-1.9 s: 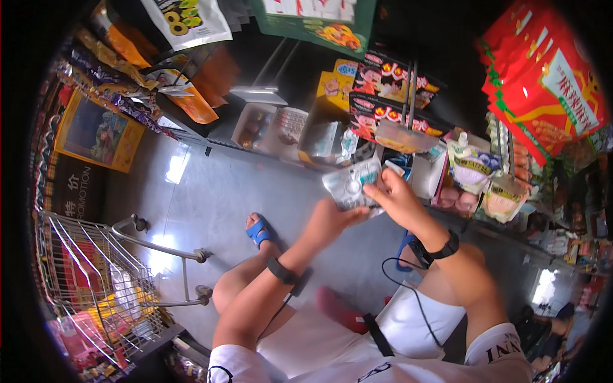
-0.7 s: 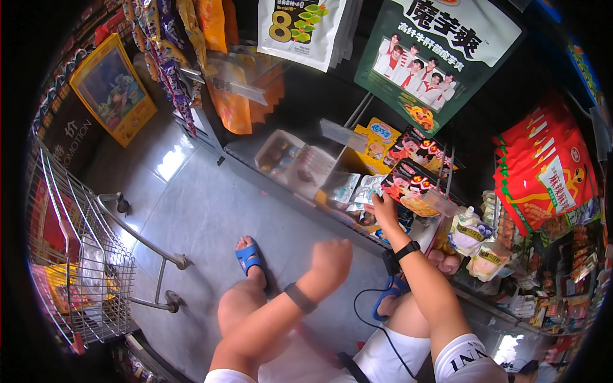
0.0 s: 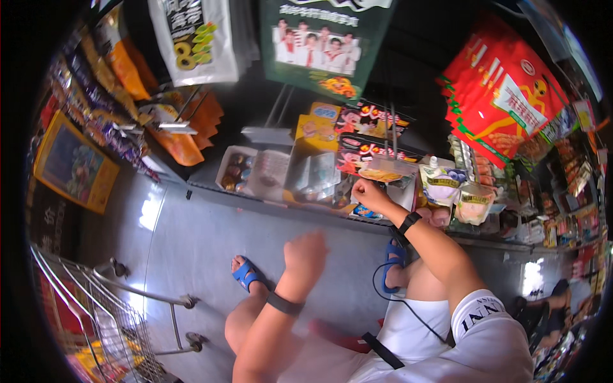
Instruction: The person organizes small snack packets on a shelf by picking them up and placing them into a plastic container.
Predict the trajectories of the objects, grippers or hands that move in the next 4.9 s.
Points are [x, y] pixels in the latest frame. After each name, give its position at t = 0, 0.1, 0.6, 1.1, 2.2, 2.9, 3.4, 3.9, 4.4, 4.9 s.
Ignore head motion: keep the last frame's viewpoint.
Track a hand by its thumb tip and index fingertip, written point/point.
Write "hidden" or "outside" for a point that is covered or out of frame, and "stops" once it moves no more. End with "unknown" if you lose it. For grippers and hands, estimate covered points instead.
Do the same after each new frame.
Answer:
silver candy blister pack with teal label: hidden hidden hidden [404, 184] [389, 232] [326, 277] [329, 267] [339, 267] [347, 275] [344, 277]
left hand: [329, 248]/[316, 238] [329, 249]/[316, 238] [335, 252]/[321, 240] [327, 254]/[313, 242] [349, 266]/[349, 261] [325, 280]/[315, 272] [331, 273]/[326, 269] [337, 285]/[330, 273] [336, 284]/[331, 277] [328, 283]/[332, 280]
right hand: [352, 189]/[355, 189] [363, 194]/[368, 194] [400, 192]/[404, 188] [399, 187]/[405, 172] [400, 243]/[398, 237] [343, 277]/[338, 276] [344, 273]/[352, 259] [358, 274]/[355, 275] [359, 281]/[356, 282] [356, 286]/[352, 284]

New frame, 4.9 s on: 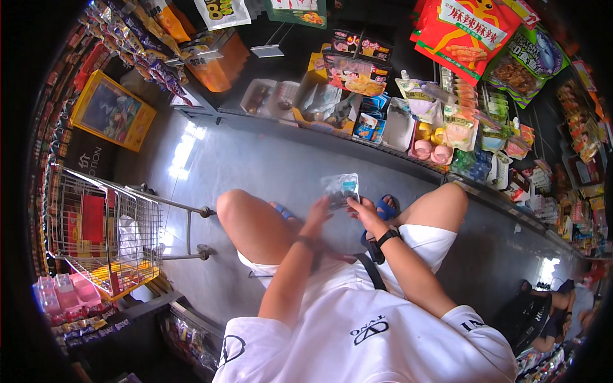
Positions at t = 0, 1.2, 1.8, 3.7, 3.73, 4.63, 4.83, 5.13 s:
left hand: [326, 194]/[331, 194] [339, 204]/[334, 199] [327, 195]/[330, 200] [334, 198]/[337, 202] [334, 198]/[337, 202] [343, 205]/[339, 208] [340, 202]/[340, 206] [338, 203]/[338, 205]

